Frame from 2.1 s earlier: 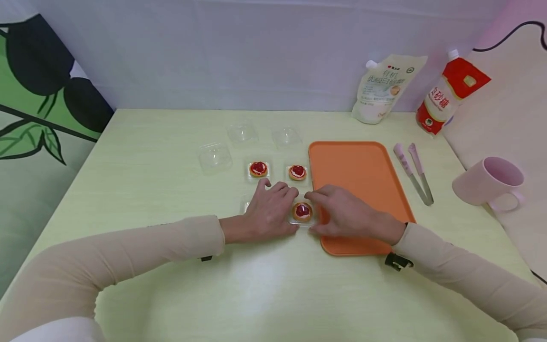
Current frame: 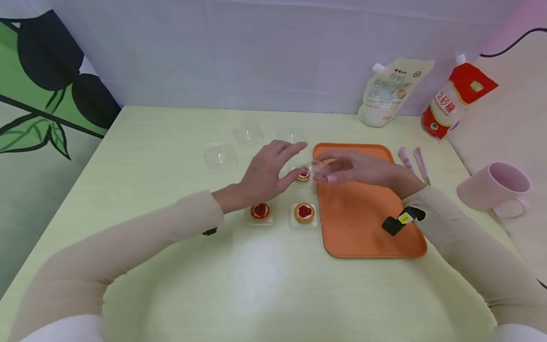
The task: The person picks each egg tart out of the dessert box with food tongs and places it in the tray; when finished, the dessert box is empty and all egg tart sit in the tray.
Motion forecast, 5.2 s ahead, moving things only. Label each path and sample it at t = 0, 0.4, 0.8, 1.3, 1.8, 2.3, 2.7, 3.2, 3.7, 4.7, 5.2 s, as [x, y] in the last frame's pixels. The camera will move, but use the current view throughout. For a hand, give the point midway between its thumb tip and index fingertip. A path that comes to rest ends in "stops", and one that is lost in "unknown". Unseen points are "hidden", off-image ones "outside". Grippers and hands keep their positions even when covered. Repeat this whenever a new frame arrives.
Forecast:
clear plastic dome lid: [307, 171] [298, 153] [280, 139] [255, 147] [222, 169] [209, 189] stops
pink-tipped metal tongs: [417, 170] [417, 170] [417, 170] [417, 170] [417, 170] [417, 170] [417, 170] [417, 170] [417, 170] [421, 178] [415, 154]
left hand: [297, 159] [288, 142] [266, 132] [237, 142] [202, 166] [191, 186] [192, 188] [181, 169] [221, 169] [250, 211] [250, 212]
right hand: [312, 171] [299, 147] [286, 138] [259, 141] [224, 162] [211, 181] [213, 179] [271, 139] [374, 134] [406, 170] [398, 149]

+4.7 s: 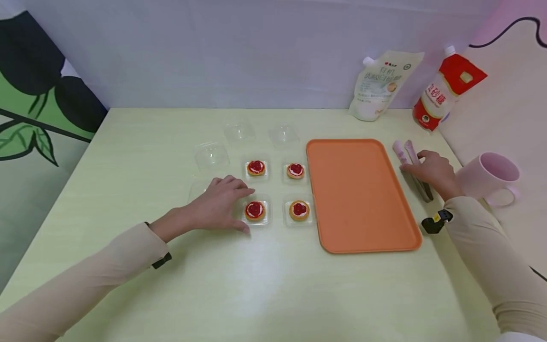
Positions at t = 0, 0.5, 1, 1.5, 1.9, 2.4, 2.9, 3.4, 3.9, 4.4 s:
pink-tipped metal tongs: [414, 171] [407, 147] [355, 145] [297, 187] [284, 198] [272, 199] [261, 189] stops
right hand: [400, 163] [390, 143] [341, 149] [287, 192] [276, 204] [266, 201] [261, 179] [252, 189] [246, 200] [248, 200]

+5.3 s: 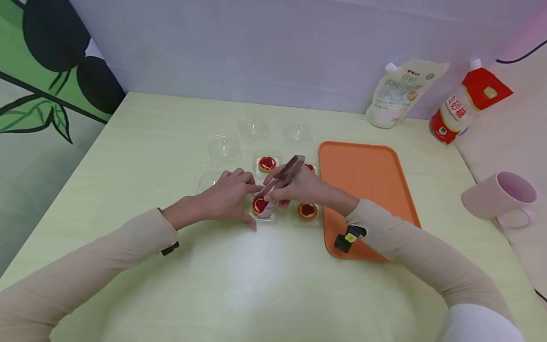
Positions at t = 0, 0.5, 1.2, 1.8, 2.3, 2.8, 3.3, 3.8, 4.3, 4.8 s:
pink-tipped metal tongs: [280, 181] [294, 177] [367, 142] [375, 146] [376, 146] [378, 141] [369, 137] [339, 131] [301, 135] [288, 138]
egg tart with red topping: [261, 205] [270, 201] [336, 159] [349, 162] stops
left hand: [253, 208] [253, 208] [253, 209] [253, 208] [253, 208] [253, 208] [253, 206] [252, 164] [256, 161] [257, 163]
right hand: [259, 194] [272, 188] [339, 146] [351, 147] [352, 147] [353, 142] [342, 139] [312, 136] [280, 141] [270, 145]

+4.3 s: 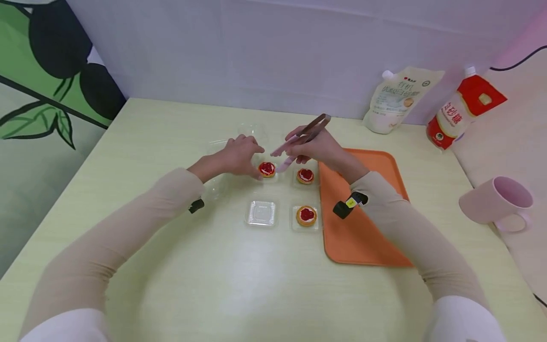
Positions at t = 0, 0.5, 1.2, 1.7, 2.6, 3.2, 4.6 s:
pink-tipped metal tongs: [300, 141] [287, 144] [279, 146] [279, 149] [280, 149] [300, 139] [397, 153]
egg tart with red topping: [267, 169] [267, 169] [262, 168] [262, 168] [262, 167] [277, 158] [366, 165]
right hand: [279, 146] [269, 150] [262, 153] [260, 156] [261, 156] [278, 145] [372, 151]

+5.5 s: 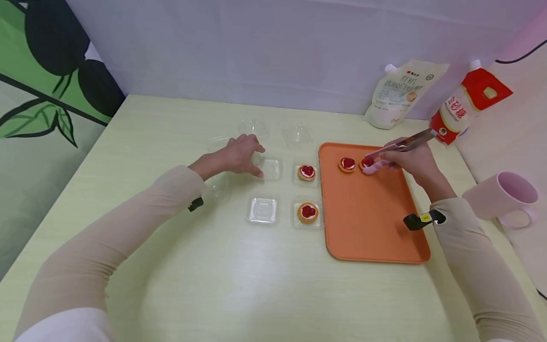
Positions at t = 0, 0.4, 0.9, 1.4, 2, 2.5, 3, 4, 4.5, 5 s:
pink-tipped metal tongs: [399, 149] [404, 148] [400, 145] [385, 152] [354, 185] [338, 193] [329, 196] [330, 191] [333, 191] [373, 171]
egg tart with red topping: [308, 213] [308, 213] [308, 213] [308, 213] [308, 213] [308, 213] [309, 213] [308, 213] [308, 211] [338, 190]
left hand: [256, 164] [256, 164] [257, 163] [273, 164] [293, 209] [293, 213] stops
right hand: [374, 149] [377, 147] [369, 144] [352, 153] [327, 189] [317, 198] [308, 205] [306, 204] [307, 200] [343, 177]

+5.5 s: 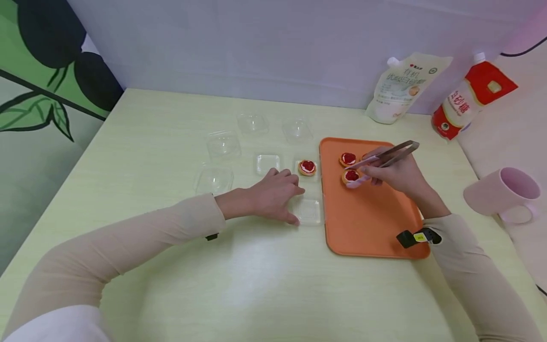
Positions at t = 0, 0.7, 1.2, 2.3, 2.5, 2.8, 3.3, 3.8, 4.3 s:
pink-tipped metal tongs: [381, 161] [382, 161] [384, 161] [389, 152] [378, 148] [358, 143] [339, 145] [330, 146] [324, 146]
left hand: [294, 209] [294, 210] [294, 211] [295, 203] [295, 179] [291, 162] [295, 166] stops
right hand: [353, 164] [354, 163] [356, 162] [357, 153] [346, 149] [330, 146] [315, 150] [309, 151] [305, 152]

